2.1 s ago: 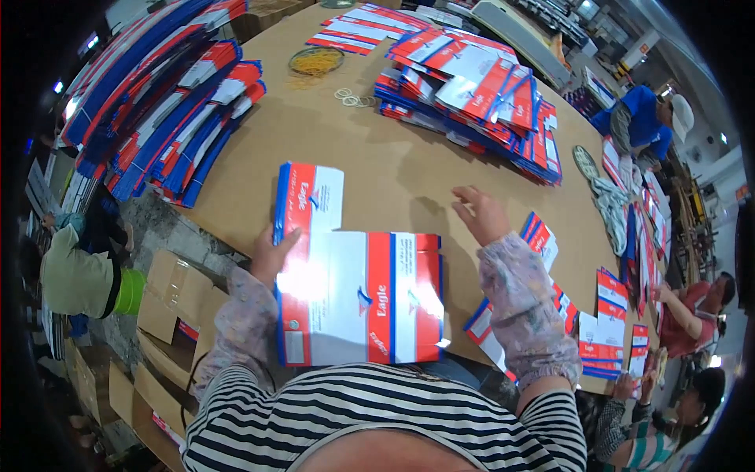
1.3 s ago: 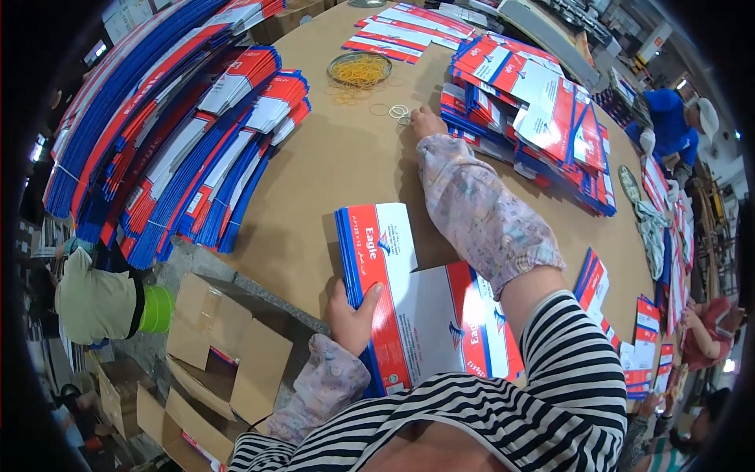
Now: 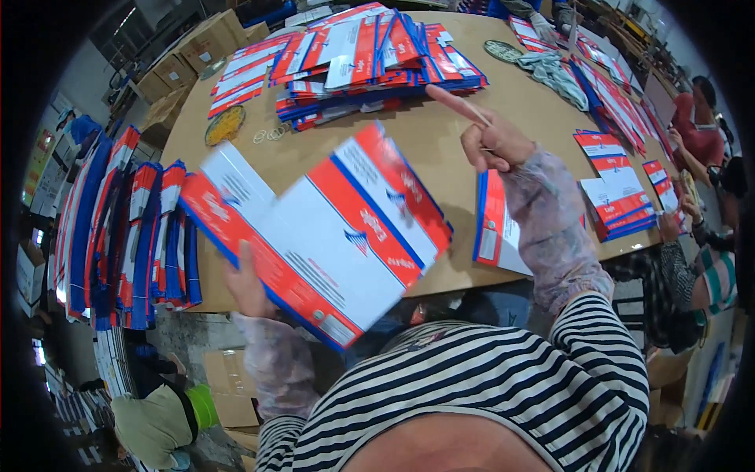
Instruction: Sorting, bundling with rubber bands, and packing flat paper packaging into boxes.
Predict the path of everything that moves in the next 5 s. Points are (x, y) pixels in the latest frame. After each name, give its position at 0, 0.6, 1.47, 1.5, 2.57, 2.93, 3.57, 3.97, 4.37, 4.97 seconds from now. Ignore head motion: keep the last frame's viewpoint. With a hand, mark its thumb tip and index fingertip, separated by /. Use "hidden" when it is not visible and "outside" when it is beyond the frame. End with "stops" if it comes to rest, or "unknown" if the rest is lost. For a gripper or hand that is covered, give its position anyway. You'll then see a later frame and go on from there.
stack of flat red, white and blue Eagle cartons: (324, 236) (356, 181) (456, 151) (455, 149) (417, 178) (438, 166) (344, 186) (371, 173) (360, 137) (45, 188)
white rubber band: (478, 116) (525, 149) (249, 130) (238, 132) (263, 126) (263, 124) (411, 149) (345, 191) (264, 131) hidden
left hand: (244, 243)/(243, 234) (303, 208)/(283, 191) (273, 228)/(231, 190) (258, 230)/(220, 182) (176, 214)/(180, 194) (229, 187)/(224, 166) (249, 201)/(227, 184) (365, 223)/(324, 190) (337, 208)/(321, 200) unknown
right hand: (488, 129)/(437, 96) (468, 155)/(495, 100) (266, 187)/(271, 170) (263, 185)/(269, 170) (283, 211)/(274, 171) (277, 206)/(268, 174) (424, 171)/(401, 102) (385, 205)/(392, 138) (380, 152)/(392, 73) (495, 204)/(496, 169)

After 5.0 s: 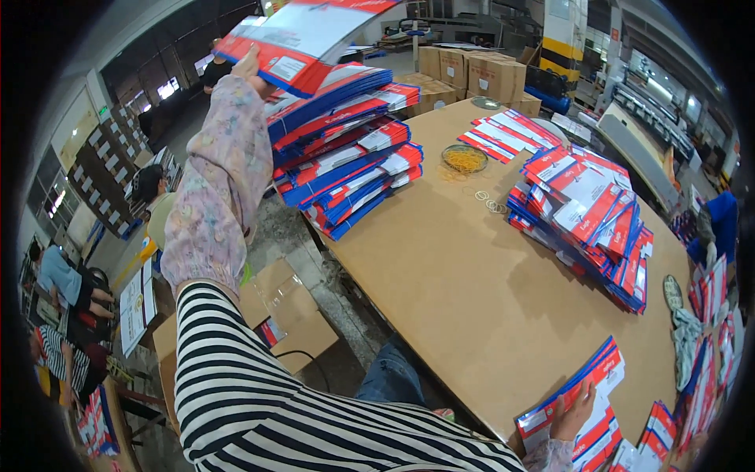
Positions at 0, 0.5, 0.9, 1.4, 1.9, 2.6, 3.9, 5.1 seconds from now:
stack of flat red, white and blue Eagle cartons: (309, 33) (311, 79) (324, 81) (322, 83) (367, 85) stops
stack of flat red, white and blue Eagle cartons: (584, 413) (584, 413) (584, 413) (584, 413) (570, 416) (562, 419) (564, 421) (576, 407)
left hand: (251, 44)/(264, 48) (246, 73)/(251, 77) (256, 80)/(259, 86) (260, 85)/(243, 96) (300, 96)/(292, 71) (578, 368)/(581, 351) (584, 371)/(588, 357) (582, 361)/(584, 329)
right hand: (562, 399)/(587, 378) (554, 403)/(571, 388) (553, 403)/(571, 389) (554, 405)/(571, 391) (563, 412)/(587, 404) (557, 461)/(579, 461) (558, 462)/(582, 458) (579, 445)/(600, 435)

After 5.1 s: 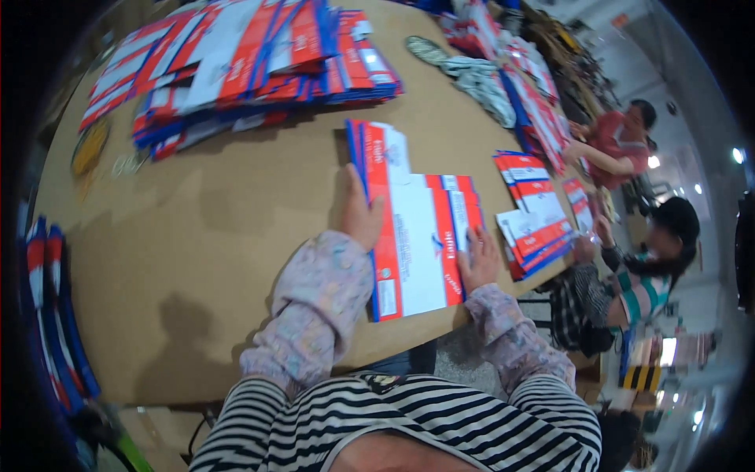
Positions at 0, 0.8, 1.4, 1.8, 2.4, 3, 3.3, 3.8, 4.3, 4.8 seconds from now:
left hand: (378, 196)/(347, 165) (371, 194)/(345, 167) (374, 198)/(346, 167) (370, 198)/(343, 168) (367, 198)/(340, 168) (360, 196)/(344, 176) (287, 148)/(262, 150) (260, 107)/(277, 110) (259, 105)/(269, 114) (255, 108)/(265, 110)
right hand: (458, 256)/(471, 232) (455, 250)/(468, 223) (406, 311)/(411, 264) (404, 307)/(409, 259) (401, 307)/(406, 260) (407, 303)/(413, 259) (401, 305)/(408, 260) stops

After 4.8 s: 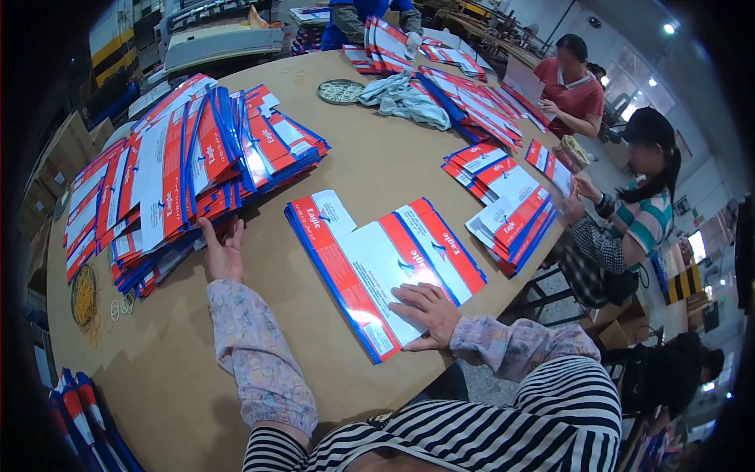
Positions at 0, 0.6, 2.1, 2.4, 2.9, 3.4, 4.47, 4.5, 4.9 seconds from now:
left hand: (198, 222)/(211, 216) (206, 206)/(215, 209) (196, 205)/(204, 210) (196, 209)/(205, 214) (235, 212)/(237, 213) (303, 224)/(283, 200) (296, 220)/(281, 203) stops

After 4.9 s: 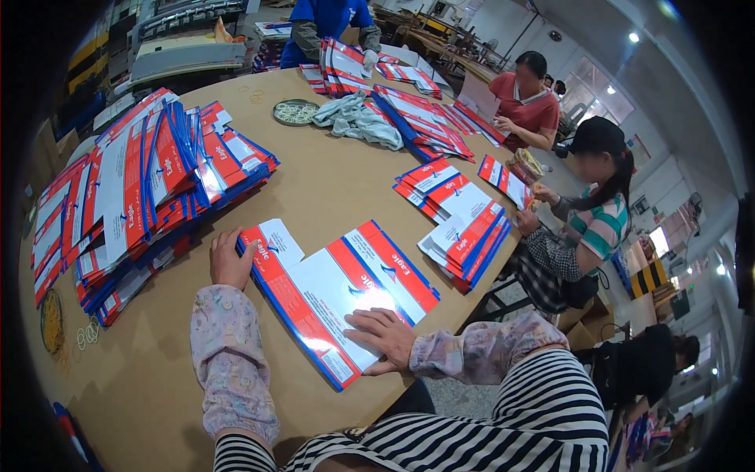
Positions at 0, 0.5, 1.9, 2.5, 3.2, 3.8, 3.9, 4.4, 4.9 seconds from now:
left hand: (253, 244)/(240, 229) (267, 242)/(250, 227) (308, 323)/(280, 307) (307, 326)/(287, 308) (296, 330)/(283, 313) (305, 333)/(294, 316) stops

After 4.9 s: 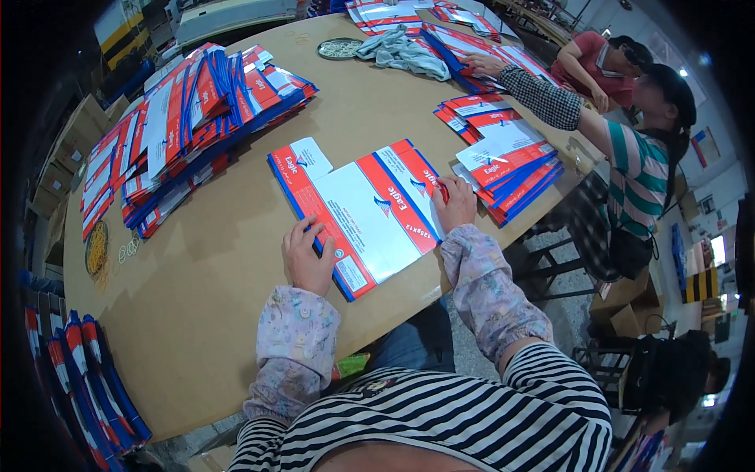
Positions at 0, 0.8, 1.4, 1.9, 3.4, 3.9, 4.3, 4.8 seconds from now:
right hand: (437, 191)/(442, 181) (439, 192)/(442, 182) (438, 192)/(442, 182) (442, 191)/(446, 181) (213, 410)/(185, 411) (212, 396)/(182, 395) (212, 394)/(184, 380) (200, 410)/(171, 392)

